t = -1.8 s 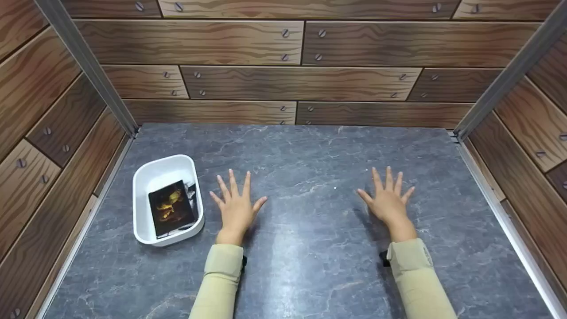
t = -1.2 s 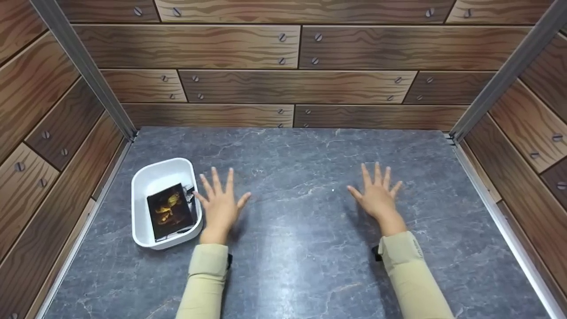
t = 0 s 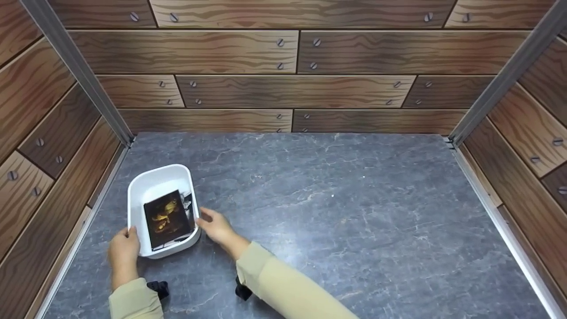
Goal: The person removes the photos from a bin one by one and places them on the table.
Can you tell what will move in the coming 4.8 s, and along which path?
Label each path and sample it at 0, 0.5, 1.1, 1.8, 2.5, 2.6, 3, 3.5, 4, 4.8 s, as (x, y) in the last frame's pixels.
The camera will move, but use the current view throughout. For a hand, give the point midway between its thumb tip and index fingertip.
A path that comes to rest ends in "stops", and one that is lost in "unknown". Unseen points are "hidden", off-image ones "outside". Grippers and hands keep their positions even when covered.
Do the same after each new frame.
white plastic bin: (164, 211) (166, 211) (215, 202) (275, 200) stops
dark photo with golden figure: (167, 219) (170, 219) (215, 210) (271, 208) (272, 208) (272, 208) (269, 210) (269, 209) (268, 206) (319, 158)
left hand: (144, 230) (147, 231) (197, 222) (255, 216) stops
right hand: (210, 216) (210, 219) (256, 214) (313, 214) (288, 197) (289, 199) (285, 204) (286, 203) (286, 197) (335, 154)

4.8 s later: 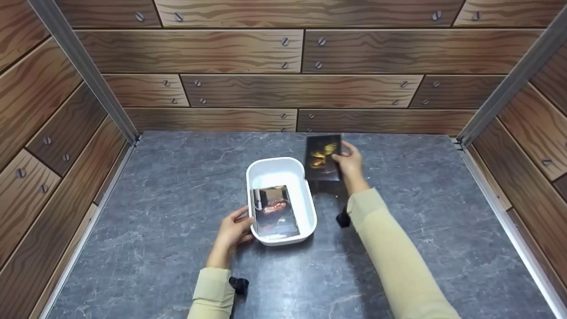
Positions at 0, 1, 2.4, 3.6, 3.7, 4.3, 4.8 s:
dark photo with golden figure: (323, 158) (333, 177) stops
right hand: (340, 154) (352, 176) (296, 189) (287, 205) (288, 206) (288, 205) (294, 203)

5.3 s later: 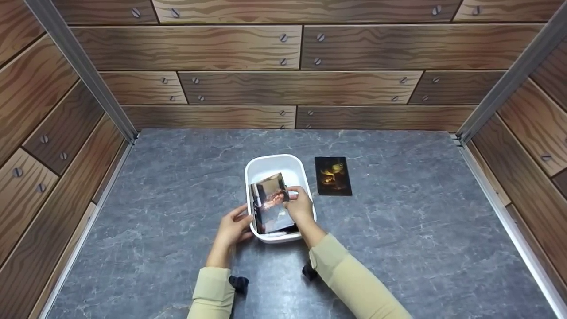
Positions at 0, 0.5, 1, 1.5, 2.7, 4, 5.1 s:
photo of red-haired woman: (272, 203) (270, 199) (316, 152) (369, 157) (369, 176) stops
right hand: (294, 200) (293, 195) (336, 157) (384, 160) (389, 179) (305, 185) (289, 204)

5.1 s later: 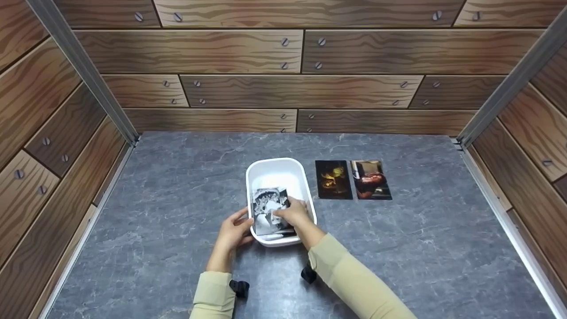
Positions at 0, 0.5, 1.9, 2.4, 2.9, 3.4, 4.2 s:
black-and-white photo: (272, 211) (272, 209) (341, 154) (400, 157) (413, 180) (410, 182) (406, 182)
right hand: (289, 207) (292, 205) (363, 160) (418, 165) (430, 185) (429, 190) (433, 180)

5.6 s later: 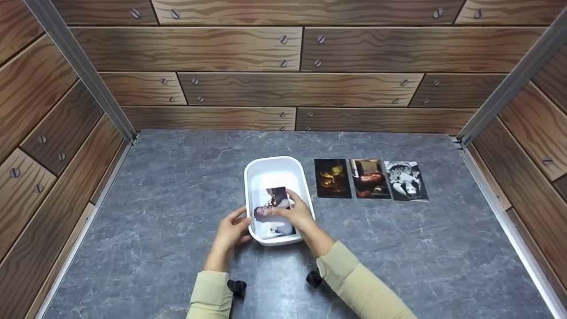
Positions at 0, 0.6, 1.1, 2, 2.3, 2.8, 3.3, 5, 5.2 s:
light photo of dark-haired woman: (273, 213) (272, 212) (271, 212) (273, 207) (274, 206) (274, 205) (279, 189) (456, 206) (455, 206)
right hand: (288, 202) (289, 207) (289, 206) (290, 203) (291, 201) (289, 200) (304, 187) (468, 210) (473, 211)

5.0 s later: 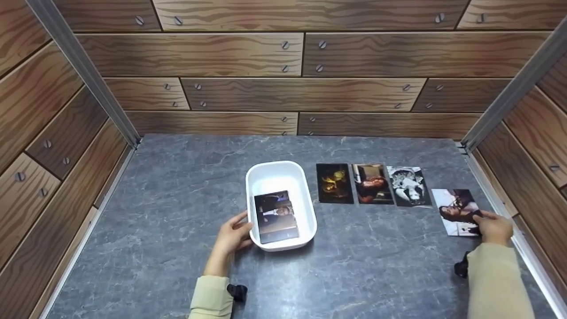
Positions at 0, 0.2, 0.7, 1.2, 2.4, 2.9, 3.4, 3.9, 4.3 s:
right hand: (473, 217) (478, 218) (479, 217) (466, 181) (300, 204) (294, 209) stops

